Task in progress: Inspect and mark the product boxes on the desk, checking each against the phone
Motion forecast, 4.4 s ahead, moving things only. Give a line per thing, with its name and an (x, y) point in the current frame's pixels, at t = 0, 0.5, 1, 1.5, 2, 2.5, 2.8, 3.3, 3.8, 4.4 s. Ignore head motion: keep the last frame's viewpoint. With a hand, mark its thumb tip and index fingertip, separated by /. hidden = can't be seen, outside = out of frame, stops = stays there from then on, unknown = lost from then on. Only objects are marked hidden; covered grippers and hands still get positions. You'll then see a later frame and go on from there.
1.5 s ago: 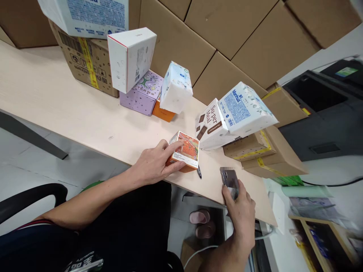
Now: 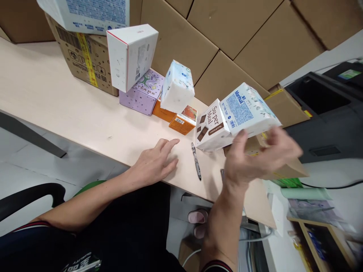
white and blue Manhua tissue pack: (248, 112) (251, 126) (190, 148) (189, 158) (189, 149) (184, 152) (188, 151) (188, 149) (185, 146) (187, 152)
left hand: (174, 160)/(177, 143) (172, 152)/(171, 134) (169, 145)/(175, 135) (169, 149)/(175, 134) (170, 154)/(175, 131) (164, 138)/(167, 133) (168, 158)/(173, 131) (170, 146)/(169, 130) (176, 155)/(171, 132) (177, 162)/(178, 132)
right hand: (238, 133)/(269, 123) (240, 152)/(288, 143) (194, 167)/(211, 149) (213, 164)/(210, 153) (199, 170)/(210, 154) (197, 171)/(209, 154) (197, 168)/(203, 156) (196, 171)/(208, 153) (203, 176)/(215, 160) (194, 188)/(205, 172)

